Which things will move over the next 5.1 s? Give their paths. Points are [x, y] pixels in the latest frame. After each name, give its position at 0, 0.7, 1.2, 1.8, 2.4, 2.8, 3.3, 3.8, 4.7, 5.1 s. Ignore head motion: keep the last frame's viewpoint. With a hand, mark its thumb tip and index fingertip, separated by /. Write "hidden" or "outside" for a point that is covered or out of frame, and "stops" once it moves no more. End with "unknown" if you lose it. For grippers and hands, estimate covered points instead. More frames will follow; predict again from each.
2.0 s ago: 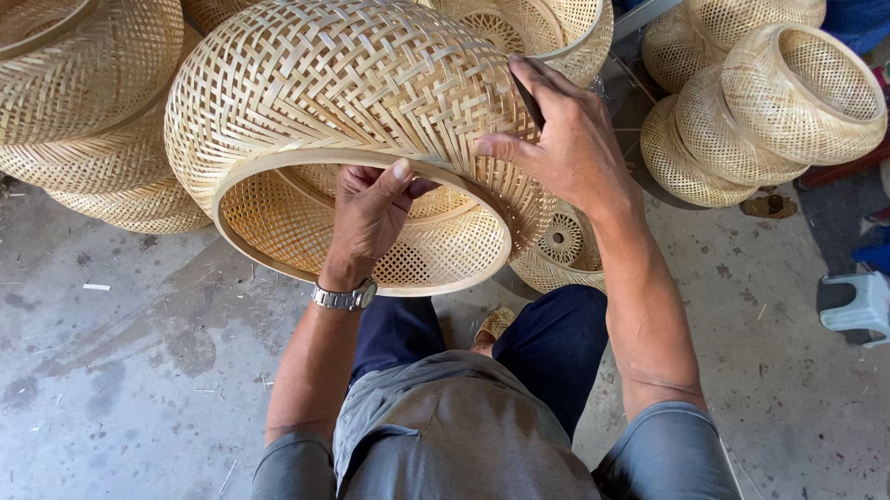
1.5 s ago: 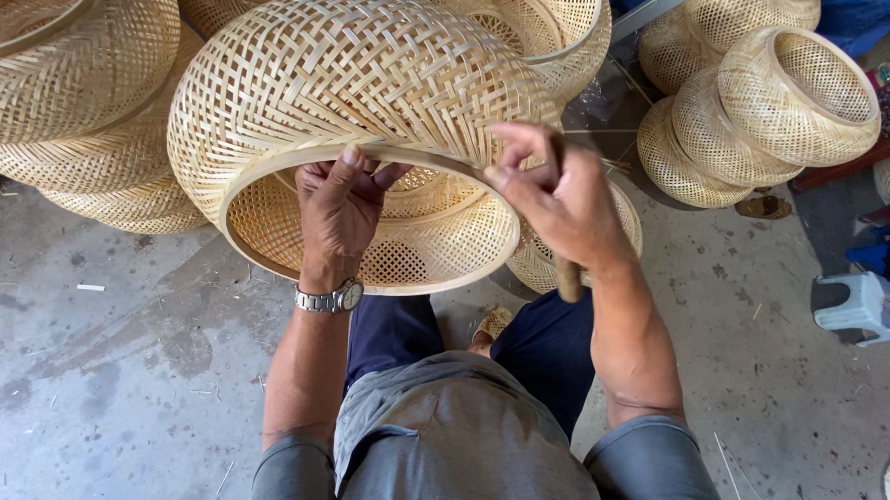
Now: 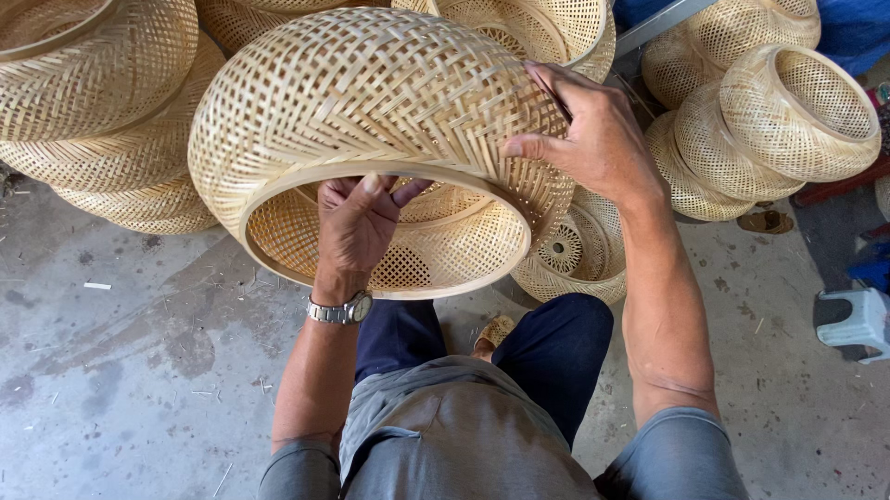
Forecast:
woven bamboo lampshade: [382, 146] [414, 142] [417, 147] [413, 150] [409, 147] [407, 147] [408, 148] [391, 147] [393, 153] [397, 152]
knife with wooden handle: [562, 108] [578, 216] [561, 228] [554, 162] [536, 170] [563, 168] [555, 223] [557, 178] [612, 172] [599, 195]
left hand: [373, 181]/[378, 163] [360, 156]/[362, 131] [362, 158]/[369, 140] [360, 167]/[364, 144] [359, 169]/[364, 149] [344, 166]/[348, 146] [342, 167]/[346, 143] [298, 162]/[305, 147] [303, 155]/[316, 137] [317, 155]/[327, 140]
right hand: [511, 151]/[531, 78] [523, 193]/[513, 151] [502, 199]/[497, 146] [514, 156]/[545, 112] [511, 163]/[538, 109] [526, 155]/[554, 103] [507, 186]/[507, 148] [551, 179]/[542, 118] [481, 186]/[442, 127] [484, 190]/[456, 119]

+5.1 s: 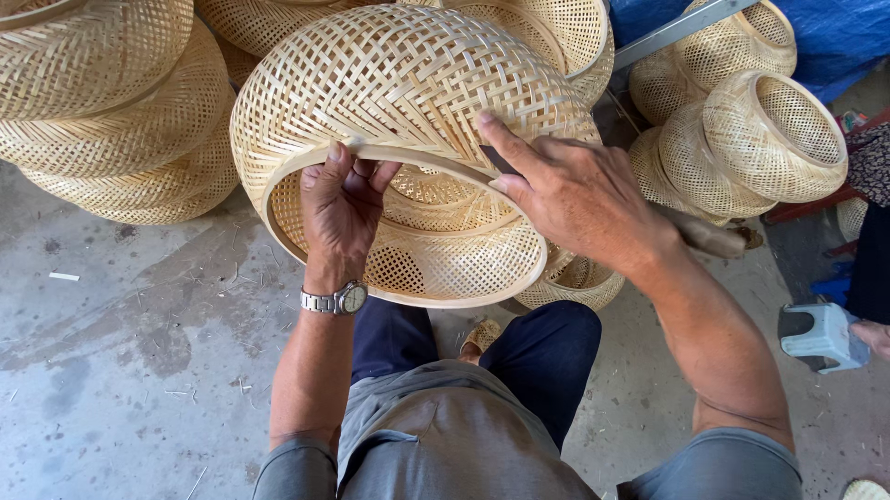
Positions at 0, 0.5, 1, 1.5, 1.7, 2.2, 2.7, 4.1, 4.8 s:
woven bamboo lampshade: [414, 147] [418, 141] [416, 142] [418, 142] [418, 142] [419, 142] [418, 143] [419, 148] [432, 153]
knife with wooden handle: [619, 203] [525, 163] [537, 162] [547, 160] [567, 234] [560, 231] [560, 228] hidden [606, 135]
left hand: [333, 144]/[344, 129] [360, 147]/[367, 127] [373, 154]/[378, 132] [374, 155]/[382, 134] [385, 158]/[387, 144] [392, 158]/[396, 149] [398, 167]/[397, 148] [385, 172]/[391, 165] [348, 147]/[358, 134]
right hand: [502, 191]/[482, 118] [508, 174]/[508, 107] [516, 134]/[511, 94] [541, 155]/[536, 103] [519, 167]/[531, 103] [517, 163]/[534, 100] [507, 164]/[521, 108] [522, 155]/[518, 115] [571, 136]/[580, 64]

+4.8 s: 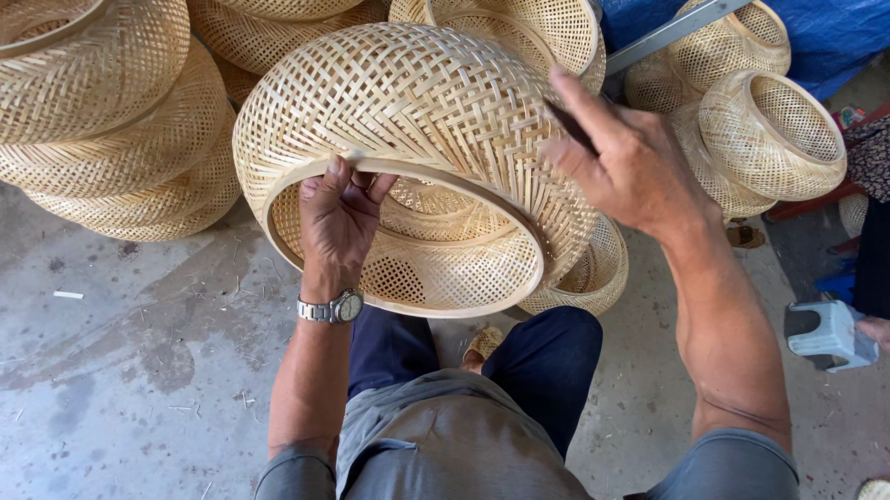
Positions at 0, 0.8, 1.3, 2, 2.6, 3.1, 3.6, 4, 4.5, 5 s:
knife with wooden handle: [584, 139] [610, 202] [618, 209] [602, 196] [603, 186] [635, 175] [625, 56] [535, 157] [517, 149] [562, 149]
left hand: [333, 158]/[342, 145] [354, 163]/[366, 151] [358, 165]/[369, 154] [351, 166]/[362, 152] [348, 166]/[362, 154] [353, 164]/[368, 154] [339, 168]/[349, 153] [358, 173]/[372, 167] [357, 173]/[370, 163] [352, 179]/[364, 167]
right hand: [550, 140]/[555, 71] [509, 184]/[510, 104] [513, 172]/[491, 117] [508, 174]/[505, 95] [501, 161]/[478, 122] [529, 172]/[493, 141] [620, 64]/[642, 4] [495, 179]/[495, 137] [489, 175]/[494, 138] [524, 153]/[524, 115]

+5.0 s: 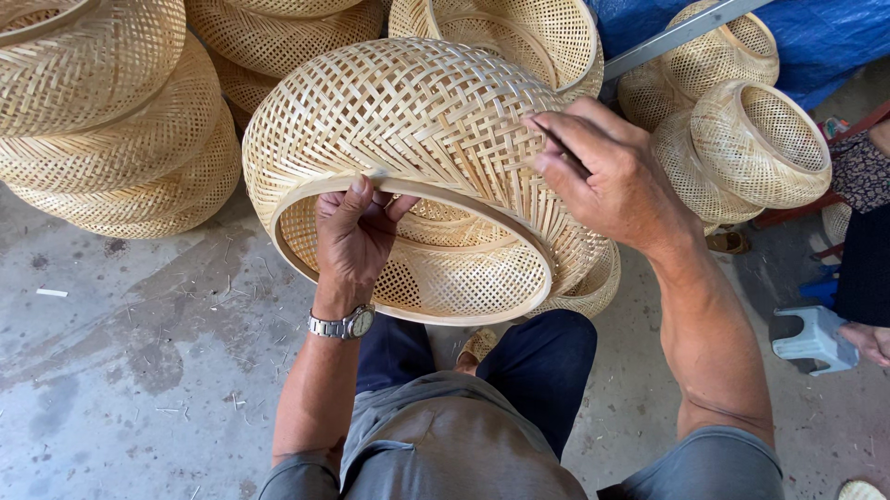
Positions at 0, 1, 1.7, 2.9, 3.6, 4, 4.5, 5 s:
woven bamboo lampshade: [424, 174] [435, 177] [435, 179] [444, 184] [462, 188] [460, 187] [458, 189] [441, 165]
knife with wooden handle: [570, 156] [586, 133] [520, 164] [579, 132] [597, 179] [561, 183] [556, 184] [640, 197]
left hand: [359, 181]/[371, 169] [377, 186]/[387, 181] [390, 187]/[400, 185] [393, 191]/[404, 184] [392, 194]/[401, 191] [389, 194]/[400, 186] [387, 193]/[400, 188] [402, 123]/[411, 122]
right hand: [532, 159]/[533, 122] [527, 139]/[539, 106] [498, 184]/[498, 146] [516, 158]/[544, 93] [540, 206]/[564, 145] [527, 207]/[535, 158] [525, 204]/[533, 161] [577, 156]/[602, 109]

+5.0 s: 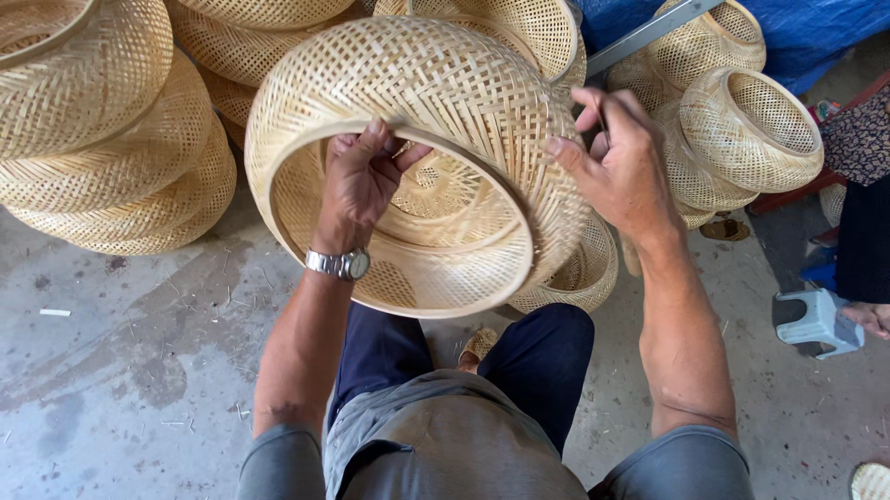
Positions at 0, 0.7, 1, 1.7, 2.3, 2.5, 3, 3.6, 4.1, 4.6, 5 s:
woven bamboo lampshade: [417, 160] [368, 146] [361, 148] [374, 154] [376, 146] [366, 136] [369, 151] [339, 149] [336, 156] [343, 153] [345, 149]
knife with wooden handle: [615, 181] [532, 162] [530, 165] [535, 150] [563, 193] [577, 197] [617, 208] [540, 254] [534, 256] [532, 229] [530, 208]
left hand: [377, 121]/[386, 119] [369, 136]/[380, 127] [374, 153]/[381, 138] [276, 146]/[313, 132] [341, 110]/[349, 109] [341, 123]/[345, 129] [330, 125]/[339, 119] [367, 167]/[373, 167] [382, 181]/[391, 176] [356, 176]/[363, 181] [318, 164]/[326, 153]
right hand: [550, 143]/[572, 96] [483, 183]/[514, 118] [483, 188]/[513, 123] [489, 200]/[522, 106] [516, 211]/[541, 155] [555, 194]/[558, 151] [511, 200]/[513, 130] [497, 189]/[512, 129] [488, 181]/[499, 130] [484, 200]/[489, 158] [523, 188]/[526, 148]

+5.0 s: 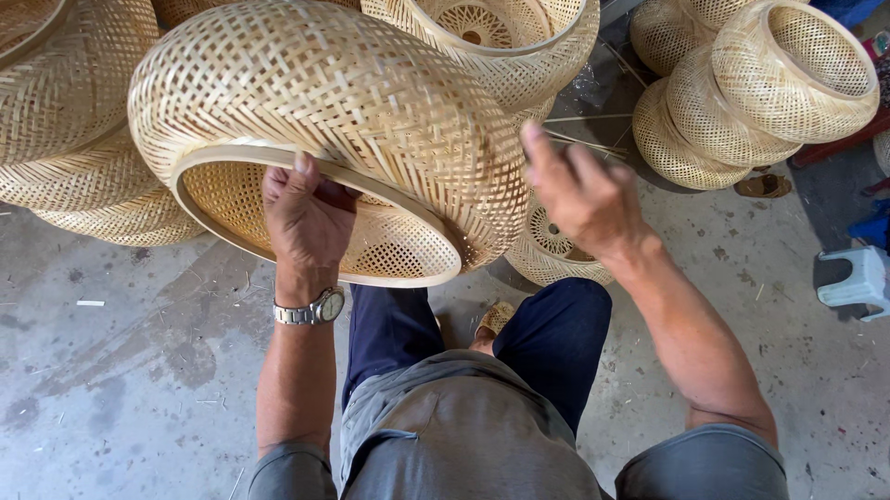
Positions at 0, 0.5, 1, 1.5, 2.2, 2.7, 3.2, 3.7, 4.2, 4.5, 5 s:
woven bamboo lampshade: [331, 139] [327, 147] [330, 145] [333, 145] [363, 142] [383, 154] [373, 143] [359, 144] [349, 147] stops
knife with wooden handle: [534, 189] [530, 159] [555, 211] [556, 215] [557, 114] [610, 231] [555, 327] [569, 308] [574, 224] [578, 219] [565, 223]
left hand: [304, 158]/[311, 145] [326, 160]/[327, 155] [366, 162]/[363, 146] [378, 163]/[379, 147] [356, 179]/[373, 154] [322, 113]/[335, 115] [340, 120]/[350, 122] [328, 153]/[334, 151] [372, 153]/[373, 139] [375, 154]/[377, 130] [383, 160]/[383, 133]
right hand: [527, 167]/[527, 123] [522, 171]/[514, 120] [465, 192]/[455, 107] [459, 188]/[419, 138] [521, 160]/[528, 77] [551, 194]/[554, 145] [603, 250]/[546, 253] [608, 251]/[566, 236] [493, 222]/[492, 155] [477, 213]/[454, 143] [471, 198]/[438, 146]

